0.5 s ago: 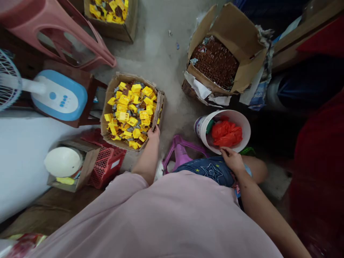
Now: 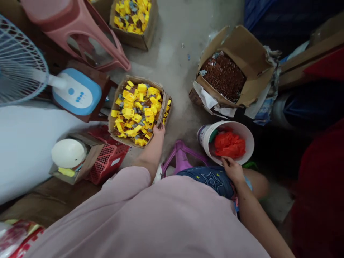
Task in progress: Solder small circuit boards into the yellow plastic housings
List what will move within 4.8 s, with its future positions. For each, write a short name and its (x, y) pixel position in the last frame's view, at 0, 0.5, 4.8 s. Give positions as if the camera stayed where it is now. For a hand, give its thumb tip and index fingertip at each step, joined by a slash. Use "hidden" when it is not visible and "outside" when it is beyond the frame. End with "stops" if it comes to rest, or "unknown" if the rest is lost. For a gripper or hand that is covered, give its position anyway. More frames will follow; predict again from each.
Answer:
right hand: (220, 158)/(222, 156) (219, 156)/(222, 156) outside

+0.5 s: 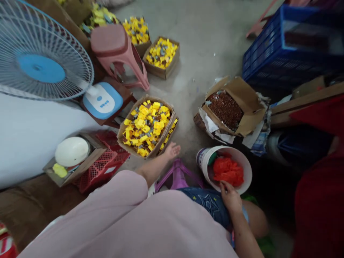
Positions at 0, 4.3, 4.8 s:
empty cardboard box: hidden (231, 167) (241, 179)
left hand: (177, 139)/(179, 141) (221, 160)/(213, 158) unknown
right hand: (216, 178)/(219, 179) outside outside

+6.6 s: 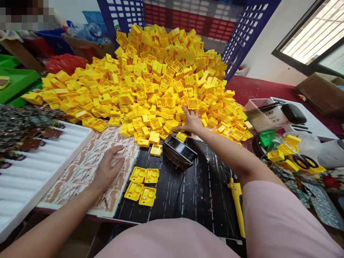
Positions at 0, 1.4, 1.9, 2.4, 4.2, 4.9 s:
heap of yellow plastic housings: (153, 86) (148, 91) (135, 94) (127, 93) (146, 96) (144, 92)
left hand: (124, 155)/(125, 147) (131, 136)/(130, 121) (134, 132)/(132, 122) (131, 134)/(124, 121) (130, 137)/(124, 119) (130, 136)/(128, 121)

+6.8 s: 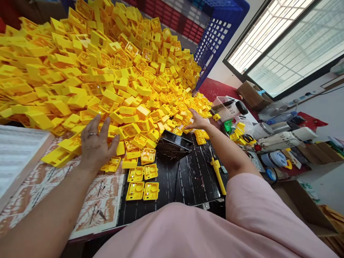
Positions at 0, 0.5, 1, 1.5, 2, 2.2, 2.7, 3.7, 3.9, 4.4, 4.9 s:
heap of yellow plastic housings: (110, 82) (111, 79) (110, 82) (105, 82) (118, 83) (120, 81) (120, 79) (90, 79) (103, 81) (112, 86) (119, 83)
yellow plastic housing: (200, 138) (200, 138) (200, 138) (200, 138) (200, 137) (196, 130) (187, 126) hidden hidden hidden hidden
left hand: (119, 135)/(109, 117) (117, 133)/(113, 121) (116, 133)/(115, 122) (117, 136)/(103, 117) (117, 135)/(104, 117) (116, 135)/(104, 116) (116, 132)/(109, 120) (107, 134)/(89, 114) (110, 135)/(88, 113) (105, 134)/(94, 114) (106, 134)/(102, 116)
right hand: (183, 127)/(183, 116) (180, 123)/(181, 118) (178, 122)/(180, 116) (140, 73)/(147, 41) (200, 131)/(201, 128) (195, 131)/(195, 125) (184, 129)/(185, 122) (141, 71)/(143, 49) (169, 75)/(176, 61) (190, 103)/(193, 101) unknown

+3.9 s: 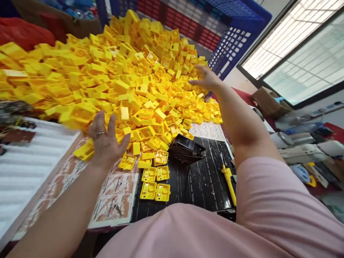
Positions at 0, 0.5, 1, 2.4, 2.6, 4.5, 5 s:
heap of yellow plastic housings: (126, 86) (132, 90) (139, 88) hidden (137, 86) (126, 92) (139, 89)
left hand: (128, 135)/(112, 114) (124, 134)/(118, 116) (124, 134)/(124, 117) unknown
right hand: (185, 81)/(191, 67) (201, 107)/(205, 105) unknown

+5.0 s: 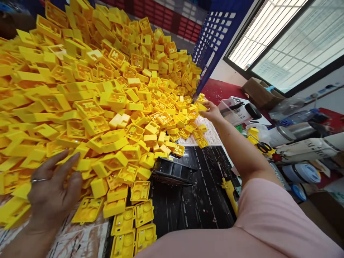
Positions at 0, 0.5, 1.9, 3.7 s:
heap of yellow plastic housings: (99, 100) (97, 98) (86, 102) (78, 95)
left hand: (81, 170)/(76, 150) (79, 168)/(59, 149) (82, 167)/(63, 149) (76, 169)/(79, 146)
right hand: (195, 108)/(197, 104) (195, 97)/(198, 95) (137, 83)/(140, 51) (181, 133)/(181, 128)

